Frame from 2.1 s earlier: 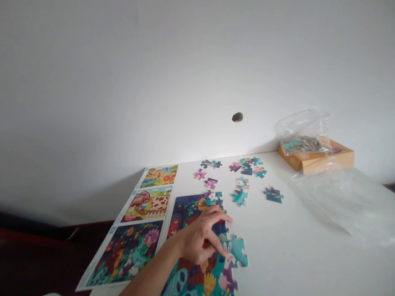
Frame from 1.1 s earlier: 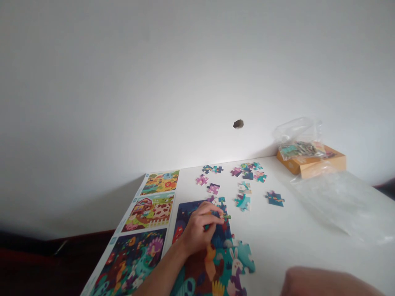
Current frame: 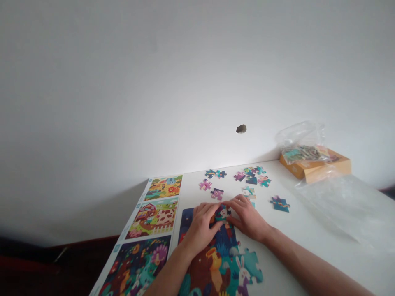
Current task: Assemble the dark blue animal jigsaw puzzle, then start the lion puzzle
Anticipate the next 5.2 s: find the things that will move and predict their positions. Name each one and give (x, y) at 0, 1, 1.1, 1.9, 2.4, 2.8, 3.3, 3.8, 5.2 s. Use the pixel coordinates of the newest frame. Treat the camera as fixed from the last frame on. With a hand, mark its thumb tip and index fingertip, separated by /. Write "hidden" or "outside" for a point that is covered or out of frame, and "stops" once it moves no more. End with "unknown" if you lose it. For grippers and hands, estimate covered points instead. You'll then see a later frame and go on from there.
purple and teal puzzle piece with white animal face: (223, 211) (222, 214) (222, 214) (222, 215) (224, 214) (224, 214) (223, 214) (236, 209) (239, 211)
left hand: (220, 222)/(223, 206) (221, 223)/(223, 206) (222, 223)/(222, 207) (221, 224)/(220, 211) (216, 218)/(221, 212) (214, 215)/(221, 209) (215, 215)/(221, 211) (218, 221)/(223, 210) (217, 222)/(228, 218)
right hand: (228, 218)/(220, 203) (229, 218)/(220, 205) (229, 218)/(220, 205) (229, 218)/(220, 206) (230, 218)/(220, 207) (231, 217)/(221, 207) (230, 224)/(221, 207) (236, 216)/(233, 205) (242, 220)/(240, 212)

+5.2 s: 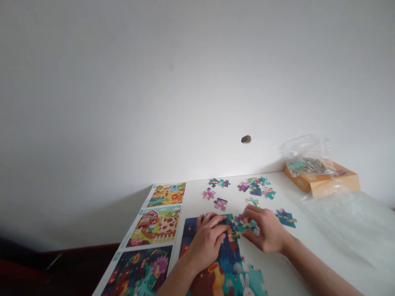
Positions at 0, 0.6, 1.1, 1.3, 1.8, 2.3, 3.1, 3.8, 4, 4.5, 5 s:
purple and teal puzzle piece with white animal face: (244, 224) (232, 224) stops
left hand: (221, 233)/(232, 230) (228, 236)/(227, 218) (228, 235)/(226, 218) (229, 235)/(226, 217) (229, 234)/(226, 216) (229, 234)/(227, 216) (230, 235)/(224, 217) (229, 237)/(225, 218) (228, 236)/(225, 218) (225, 231)/(223, 219) (227, 231)/(224, 227)
right hand: (247, 233)/(245, 224) (236, 238)/(232, 218) (237, 236)/(232, 217) (237, 236)/(233, 217) (238, 236)/(234, 218) (238, 236)/(234, 218) (238, 236)/(233, 218) (238, 237)/(233, 217) (238, 237)/(232, 218) stops

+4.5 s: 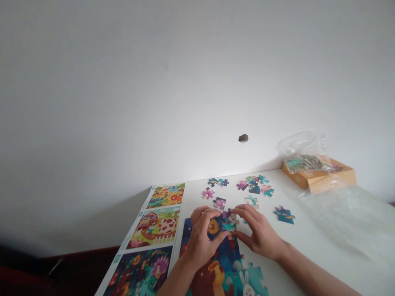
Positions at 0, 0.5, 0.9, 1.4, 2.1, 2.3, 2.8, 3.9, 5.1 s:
purple and teal puzzle piece with white animal face: (230, 220) (229, 221) (229, 221) (229, 220) (206, 209) (205, 205) stops
pink and purple puzzle piece with dark edge: (220, 203) (220, 203) (220, 203) (220, 203) (220, 203) (220, 203) (220, 203) (221, 205) (230, 198)
left hand: (224, 230)/(221, 217) (225, 230)/(223, 226) (225, 229)/(222, 226) (224, 228)/(222, 225) (204, 215)/(205, 211) (208, 217)/(210, 215) (227, 237)/(229, 217) (229, 239)/(230, 217) (215, 186)/(216, 176)
right hand: (236, 232)/(230, 214) (235, 232)/(230, 214) (235, 232)/(230, 214) (237, 232)/(232, 214) (250, 214)/(241, 208) (243, 221)/(235, 217) (253, 205)/(255, 200) (233, 223)/(224, 206) unknown

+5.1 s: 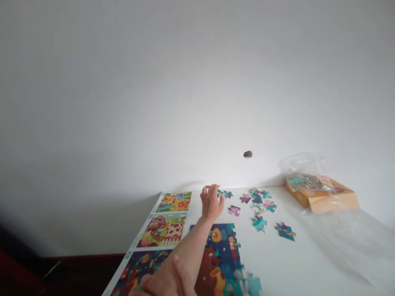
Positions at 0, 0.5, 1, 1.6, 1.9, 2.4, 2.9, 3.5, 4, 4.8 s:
purple and teal puzzle piece with white animal face: (210, 214) (210, 214) (210, 214) (209, 212) (210, 210) (229, 218) (228, 222) (226, 215) (229, 212) (216, 207)
left hand: (220, 196)/(221, 187) (209, 194)/(208, 186) (207, 192)/(210, 185) (207, 217)/(209, 205) (208, 216)/(212, 203) (226, 222)/(226, 218) (222, 223)/(227, 219) (217, 217)/(223, 213) (216, 219)/(224, 212) (212, 216)/(217, 216)

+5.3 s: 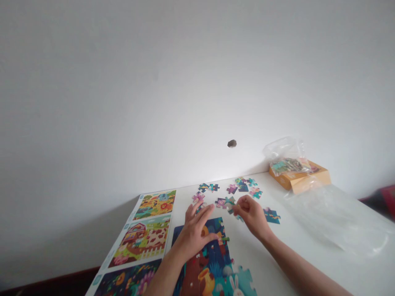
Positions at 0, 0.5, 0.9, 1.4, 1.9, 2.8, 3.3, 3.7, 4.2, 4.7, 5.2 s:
white and pale green puzzle piece: (230, 204) (218, 217) (212, 215) (216, 219) (216, 218) (196, 207) (196, 207) (196, 207) (194, 206) (186, 206) (187, 206)
teal puzzle piece: (239, 216) (239, 216) (239, 216) (239, 216) (239, 216) (235, 205) (233, 206) (234, 211) stops
left hand: (214, 233)/(215, 208) (214, 225)/(212, 212) (211, 221)/(208, 210) (216, 226)/(213, 212) (213, 227)/(213, 210) (219, 281)/(228, 241) (218, 278)/(231, 253) (216, 245)/(222, 232) (194, 211)/(195, 202) (198, 213)/(204, 208) (197, 214)/(202, 202)
right hand: (234, 205)/(239, 206) (224, 214)/(228, 221) (234, 209)/(233, 207) (224, 227)/(219, 208) (220, 229)/(218, 212) (240, 205)/(242, 214) (238, 209)/(237, 210) (241, 212)/(237, 213) (243, 211)/(239, 211) stops

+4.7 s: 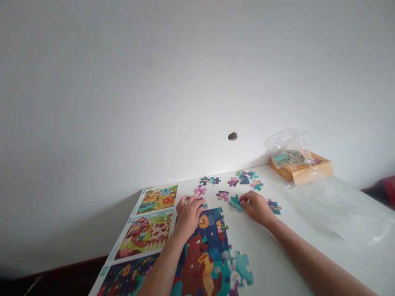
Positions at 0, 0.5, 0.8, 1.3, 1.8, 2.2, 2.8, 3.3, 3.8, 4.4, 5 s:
purple and teal puzzle piece with white animal face: (204, 205) (203, 204) (201, 204) (212, 208) (220, 212) (221, 211) (221, 221) (220, 224) (219, 223) (218, 225) (221, 229)
left hand: (200, 206)/(205, 201) (199, 207)/(203, 195) (199, 206)/(204, 194) (211, 209)/(211, 201) (217, 213)/(216, 207) (219, 270)/(223, 224) (216, 255)/(222, 221) (215, 254)/(221, 220) (219, 243)/(218, 207) (221, 234)/(220, 212) (225, 248)/(221, 219)
right hand: (243, 202)/(240, 201) (243, 201)/(241, 201) (243, 201)/(240, 201) (232, 210)/(229, 193) (224, 226)/(221, 208) (228, 220)/(228, 204) (231, 231)/(231, 213) (231, 233)/(231, 214) (231, 231)/(231, 213) (229, 233)/(228, 213) (231, 241)/(230, 219)

